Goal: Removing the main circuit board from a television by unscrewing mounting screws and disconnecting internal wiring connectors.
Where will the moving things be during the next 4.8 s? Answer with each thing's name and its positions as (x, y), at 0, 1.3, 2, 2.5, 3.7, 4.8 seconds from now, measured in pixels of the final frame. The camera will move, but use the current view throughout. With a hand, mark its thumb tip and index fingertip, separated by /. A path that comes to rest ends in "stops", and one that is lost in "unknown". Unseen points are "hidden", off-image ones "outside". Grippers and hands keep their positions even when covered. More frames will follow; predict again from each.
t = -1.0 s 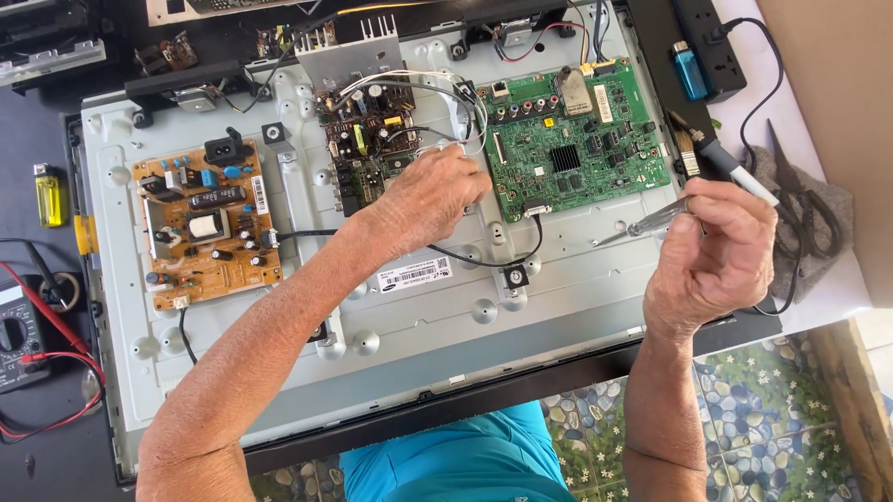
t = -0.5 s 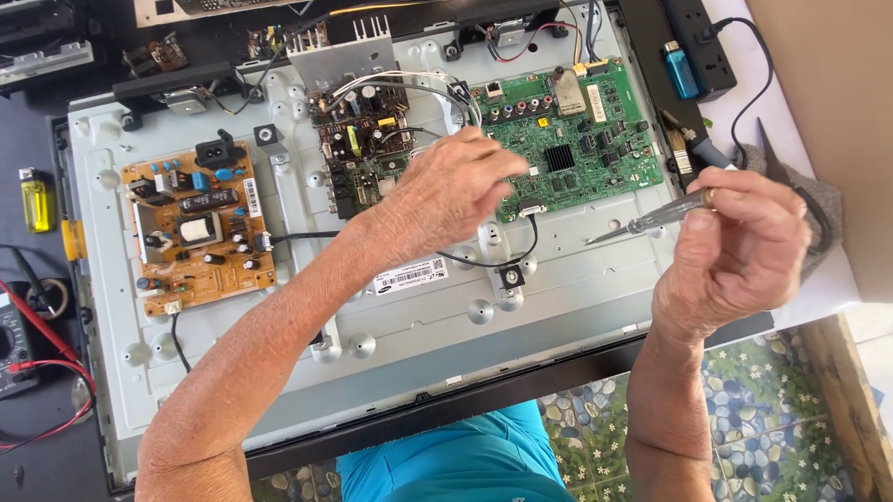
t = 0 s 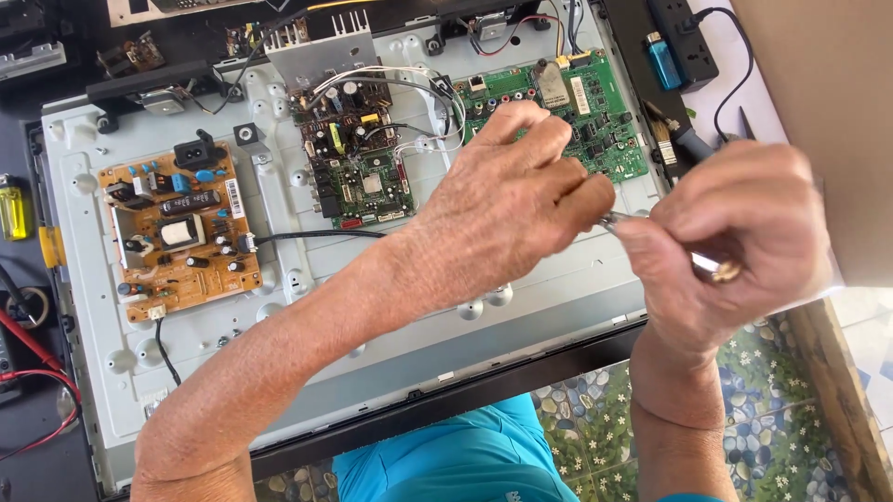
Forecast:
slim clear-handled screwdriver: (670, 245) (374, 291) (367, 287) stops
left hand: (553, 171)/(573, 201) (328, 283)/(319, 265) (361, 271)/(385, 264) (492, 224)/(521, 199) (503, 215)/(523, 193) (488, 207)/(498, 166)
right hand: (643, 203)/(677, 228) (372, 349)/(387, 321) (505, 333)/(478, 345) (530, 220)/(533, 233) (516, 212)/(529, 230) (614, 126)/(601, 135)

